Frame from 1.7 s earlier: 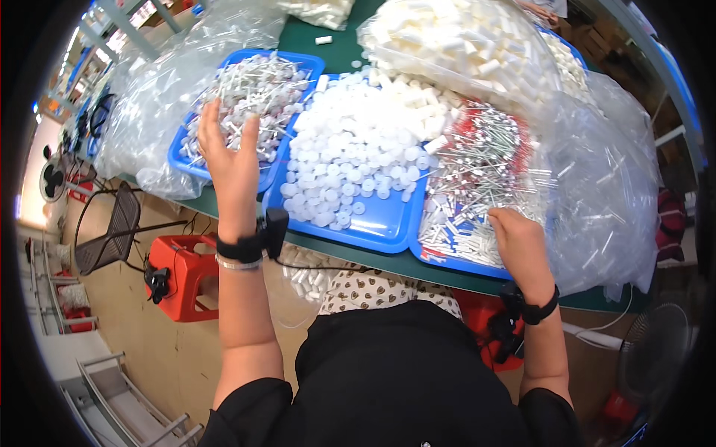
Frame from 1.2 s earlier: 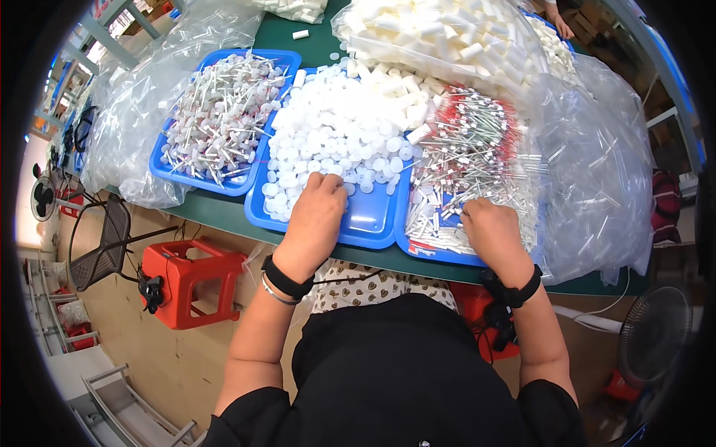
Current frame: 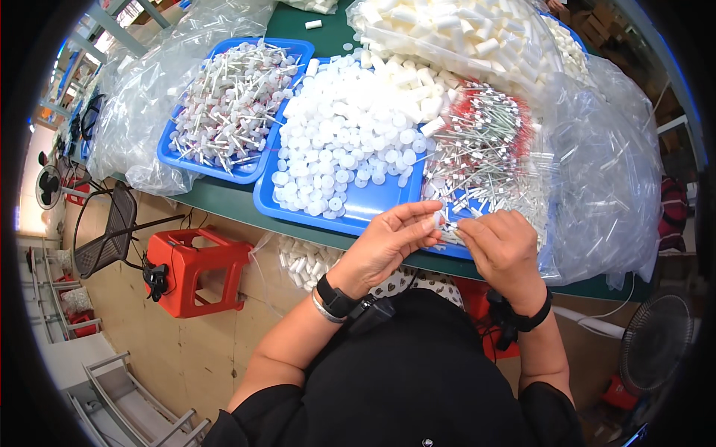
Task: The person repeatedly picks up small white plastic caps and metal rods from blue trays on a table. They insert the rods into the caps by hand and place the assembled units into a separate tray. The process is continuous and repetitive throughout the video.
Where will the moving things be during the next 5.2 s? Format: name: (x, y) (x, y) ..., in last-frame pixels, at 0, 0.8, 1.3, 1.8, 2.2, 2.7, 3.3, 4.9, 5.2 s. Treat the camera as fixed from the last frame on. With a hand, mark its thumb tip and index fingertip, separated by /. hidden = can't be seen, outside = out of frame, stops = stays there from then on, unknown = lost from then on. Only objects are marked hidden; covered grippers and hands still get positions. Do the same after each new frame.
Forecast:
white plastic cap: (437, 219) (440, 225) (406, 201) (408, 199) (409, 203) (416, 206) hidden hidden hidden
thin metal rod with red tip: (450, 225) (445, 228) (421, 213) (428, 210) (426, 212) (430, 214) hidden hidden hidden
left hand: (429, 220)/(439, 206) (435, 228)/(443, 219) (398, 198)/(411, 197) (399, 195)/(412, 193) (399, 199)/(410, 196) (408, 205)/(418, 199) (229, 105)/(249, 94) (410, 216)/(425, 207) (413, 215)/(427, 207)
right hand: (467, 232)/(469, 226) (451, 227)/(443, 238) (452, 221)/(454, 220) (454, 228)/(459, 223) (454, 227)/(459, 223) (451, 227)/(455, 222) (468, 202)/(463, 195) (466, 229)/(468, 226) (465, 234)/(465, 229)

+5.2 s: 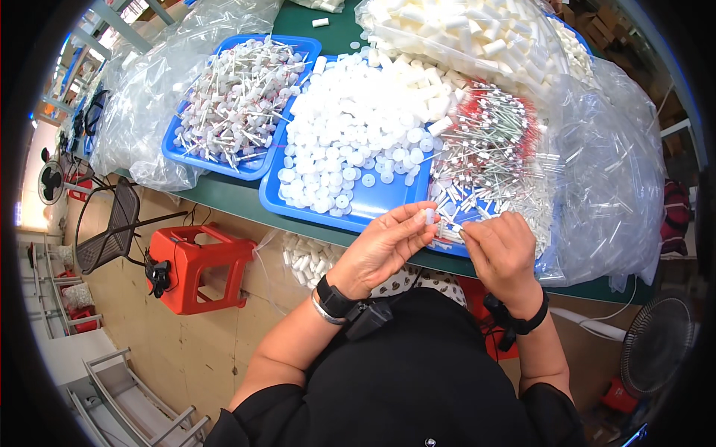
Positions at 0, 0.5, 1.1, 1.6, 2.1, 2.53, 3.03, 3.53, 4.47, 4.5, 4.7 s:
white plastic cap: (431, 216) (445, 225) (404, 195) (404, 197) (416, 205) (425, 212) hidden hidden hidden hidden hidden
thin metal rod with red tip: (450, 222) (453, 227) (427, 209) (425, 209) (434, 215) (434, 221) hidden hidden hidden hidden hidden
left hand: (420, 214)/(434, 206) (434, 225)/(447, 219) (394, 195)/(408, 190) (396, 195)/(408, 190) (409, 203)/(419, 196) (411, 210)/(418, 197) (383, 177)/(385, 159) (391, 181)/(392, 172) (422, 203)/(431, 199) stops
right hand: (471, 234)/(472, 228) (461, 238)/(463, 233) (465, 218)/(465, 211) (450, 227)/(454, 228) (459, 227)/(462, 223) (449, 228)/(442, 231) (469, 193)/(475, 190) (499, 210)/(503, 207) (473, 228)/(476, 221) stops

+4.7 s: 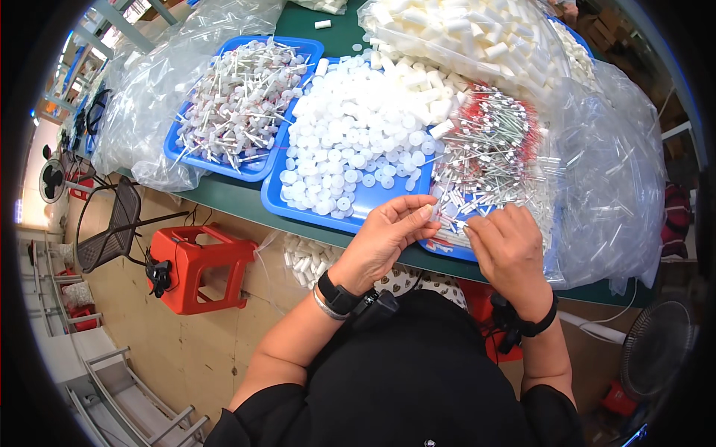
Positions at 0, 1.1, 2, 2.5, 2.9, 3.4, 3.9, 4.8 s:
white plastic cap: (433, 211) (414, 196) (418, 200) (415, 201) (432, 210) (430, 210) (421, 206) hidden
thin metal rod with red tip: (452, 219) (435, 208) (442, 212) (438, 215) (444, 217) (440, 217) (433, 213) hidden
small white sleeve: hidden hidden (465, 222) (460, 223) (453, 220) (446, 221) (441, 218) hidden
left hand: (426, 209)/(434, 203) (402, 191)/(415, 188) (408, 196)/(417, 193) (409, 199)/(415, 193) (423, 212)/(433, 202) (423, 214)/(431, 198) (416, 209)/(423, 196) (206, 127)/(187, 127)
right hand: (474, 232)/(477, 225) (460, 224)/(460, 219) (474, 228)/(476, 224) (478, 229)/(479, 229) (461, 226)/(460, 231) (452, 225)/(452, 236) (452, 219)/(451, 216) (488, 195)/(488, 188)

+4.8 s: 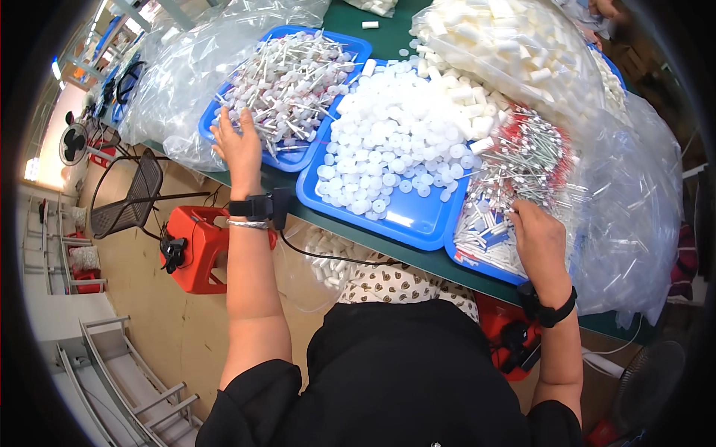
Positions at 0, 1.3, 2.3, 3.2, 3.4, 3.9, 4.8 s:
white plastic cap: hidden (458, 223) (462, 224) (474, 238) (453, 208) (447, 217) (449, 216)
thin metal rod with red tip: hidden (483, 236) (482, 237) (479, 241) (470, 220) (464, 229) (468, 231)
left hand: (246, 111)/(225, 109) (451, 218)/(464, 213) (455, 221)/(464, 215) (465, 231)/(473, 239) (444, 204)/(451, 200) (441, 211)/(448, 196) (438, 208)/(451, 203)
right hand: (518, 215)/(519, 209) (501, 248)/(505, 245) (502, 253)/(504, 246) (484, 250)/(486, 245) (493, 238)/(494, 233) (483, 245)/(489, 240) (488, 248)/(493, 244)

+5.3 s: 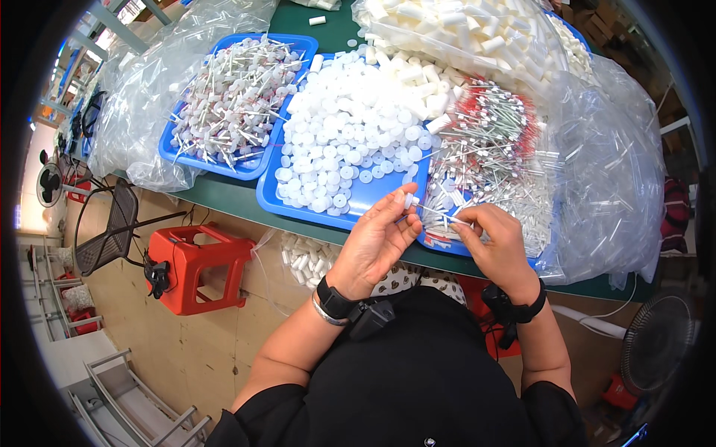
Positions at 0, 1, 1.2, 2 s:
left hand: (397, 195)/(411, 187) (231, 101)/(239, 93) (380, 183)/(381, 164) (411, 200)/(417, 200)
right hand: (459, 226)/(465, 221) (444, 196)/(437, 187) (452, 204)/(447, 196) (467, 226)/(468, 219)

